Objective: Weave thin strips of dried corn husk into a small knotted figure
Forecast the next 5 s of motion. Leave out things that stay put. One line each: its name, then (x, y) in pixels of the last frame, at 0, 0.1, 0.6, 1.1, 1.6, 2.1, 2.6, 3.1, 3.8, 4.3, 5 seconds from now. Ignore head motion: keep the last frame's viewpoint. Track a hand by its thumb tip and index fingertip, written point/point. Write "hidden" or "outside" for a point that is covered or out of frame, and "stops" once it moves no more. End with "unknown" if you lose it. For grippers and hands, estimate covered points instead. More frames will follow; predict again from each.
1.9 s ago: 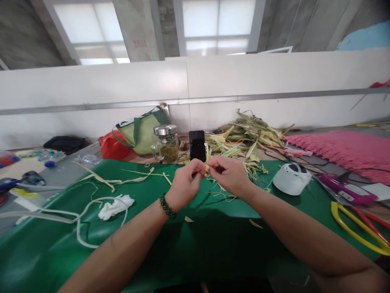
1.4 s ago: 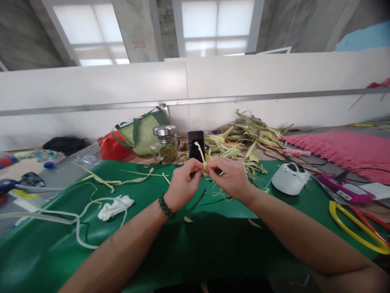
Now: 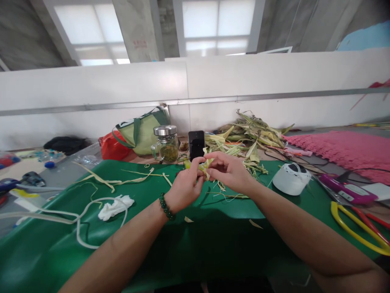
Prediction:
knotted corn husk strips: (205, 167) (205, 166) (215, 177) (214, 178) (211, 179) (202, 177) (204, 166) (205, 168) (206, 168) (206, 166) (205, 169)
left hand: (201, 178)/(208, 162) (202, 178)/(208, 164) (208, 184)/(213, 189) (215, 184)/(216, 187) (214, 182)/(211, 190) (208, 176)/(211, 179) (207, 163)/(212, 169) (214, 173)/(211, 178) (206, 175)/(209, 178) (207, 170)/(206, 179) (213, 174)/(210, 176)
right hand: (207, 171)/(203, 161) (204, 172)/(204, 166) (218, 157)/(220, 165) (209, 172)/(211, 177) (208, 172)/(208, 176) (206, 180)/(204, 185) (211, 163)/(210, 166) (207, 167)/(208, 172) (206, 167)/(213, 175) (214, 160)/(214, 162) (205, 171)/(205, 178)

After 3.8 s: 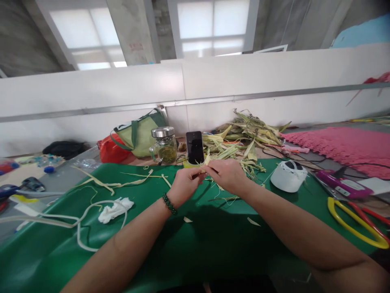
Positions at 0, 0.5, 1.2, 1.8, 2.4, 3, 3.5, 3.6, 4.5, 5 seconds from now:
knotted corn husk strips: (203, 168) (203, 166) (202, 169) (199, 168) (197, 167) (194, 165) (205, 167) (205, 167) (198, 167) (193, 165)
left hand: (204, 175)/(207, 178) (204, 170)/(204, 179) (210, 173)/(207, 176) (204, 163)/(205, 167) (200, 158)/(207, 159) (199, 160)/(201, 160) (211, 169)/(209, 172) (211, 169)/(209, 171) (205, 163)/(204, 169) (201, 161)/(198, 167)
right hand: (203, 167)/(211, 175) (210, 160)/(211, 162) (202, 171)/(202, 178) (206, 167)/(206, 172) (195, 177)/(197, 179) (203, 173)/(205, 178) (208, 159)/(214, 167) (208, 158)/(214, 166) (198, 174)/(204, 182) (204, 174)/(214, 181)

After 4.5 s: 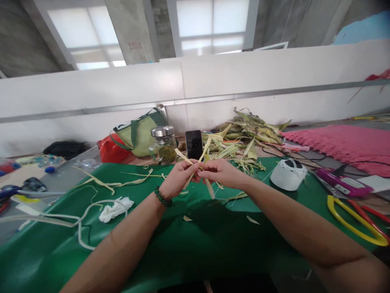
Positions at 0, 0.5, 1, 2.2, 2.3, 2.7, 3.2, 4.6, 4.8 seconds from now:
left hand: (205, 162)/(204, 168) (201, 160)/(198, 166) (200, 161)/(201, 166) (201, 166)/(199, 162) (198, 166)/(195, 156) (201, 169)/(204, 166) (202, 172)/(209, 169) (203, 163)/(208, 165) (201, 161)/(206, 166)
right hand: (198, 173)/(204, 181) (204, 173)/(214, 180) (211, 162)/(218, 168) (209, 158)/(214, 166) (209, 166)/(208, 166) (208, 165)/(206, 166) (203, 171)/(203, 170) (213, 154)/(210, 160) (204, 166)/(207, 169)

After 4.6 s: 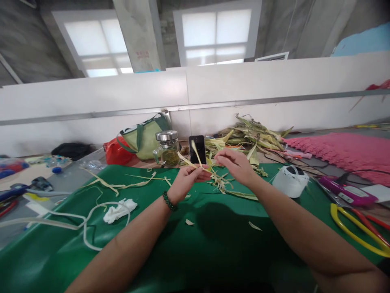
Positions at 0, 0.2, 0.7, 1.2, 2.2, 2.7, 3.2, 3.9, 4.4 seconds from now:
knotted corn husk strips: (200, 166) (201, 167) (201, 168) (200, 170) (206, 178) (204, 169) (207, 169) (209, 172) (206, 173)
left hand: (206, 167)/(210, 169) (205, 165)/(209, 170) (205, 167)/(203, 176) (205, 171)/(204, 177) (213, 178)/(213, 183) (208, 175)/(206, 183) (212, 174)/(210, 182) (215, 180)/(213, 188) (213, 177)/(210, 186)
right hand: (216, 159)/(213, 165) (207, 170)/(210, 173) (202, 177)/(209, 184) (203, 179)/(204, 184) (210, 177)/(210, 179) (206, 172)/(206, 172) (209, 165)/(214, 172) (209, 168)/(212, 174) (208, 165)/(210, 169)

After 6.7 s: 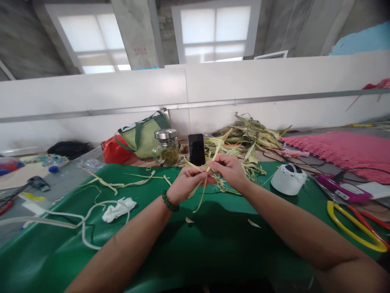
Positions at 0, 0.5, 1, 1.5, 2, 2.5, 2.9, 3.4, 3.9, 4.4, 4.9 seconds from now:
knotted corn husk strips: (208, 169) (207, 168) (205, 166) (206, 167) (202, 166) (200, 175) (202, 179) (200, 182) (201, 174) (204, 173) (207, 170)
left hand: (212, 173)/(214, 174) (212, 171)/(212, 171) (207, 168)/(211, 164) (208, 172)/(206, 165) (205, 168)/(204, 162) (200, 177)/(201, 169) (204, 181)/(210, 157) (204, 183)/(210, 156) (206, 176)/(206, 168) (211, 178)/(209, 178) (211, 177)/(211, 179)
right hand: (208, 161)/(213, 170) (209, 161)/(213, 169) (210, 162)/(213, 169) (212, 159)/(217, 170) (206, 168)/(202, 165) (205, 176)/(202, 176) (204, 182)/(202, 183) (203, 184)/(202, 183) (203, 180)/(203, 172) (205, 177)/(207, 177) (204, 170)/(209, 176)

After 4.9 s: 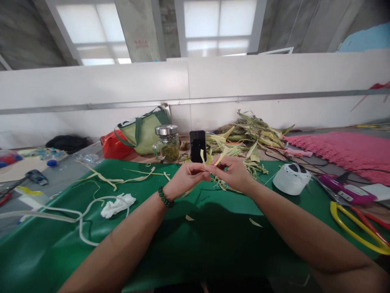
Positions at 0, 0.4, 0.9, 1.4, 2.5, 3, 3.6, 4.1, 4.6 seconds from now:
knotted corn husk strips: (209, 168) (207, 167) (207, 169) (205, 169) (215, 174) (213, 174) (207, 179) (212, 157) (204, 164)
left hand: (213, 175)/(212, 177) (214, 173)/(214, 177) (206, 175)/(203, 182) (205, 178)/(209, 161) (217, 180)/(217, 181) (211, 177)/(216, 181) (208, 182)/(209, 179) (186, 150)/(192, 152) (212, 169)/(214, 171)
right hand: (206, 167)/(210, 174) (209, 166)/(214, 175) (213, 158)/(219, 164) (205, 175)/(208, 181) (208, 168)/(218, 179) (210, 170)/(218, 179) (209, 179)/(210, 177) (214, 158)/(215, 166) (206, 170)/(208, 176)

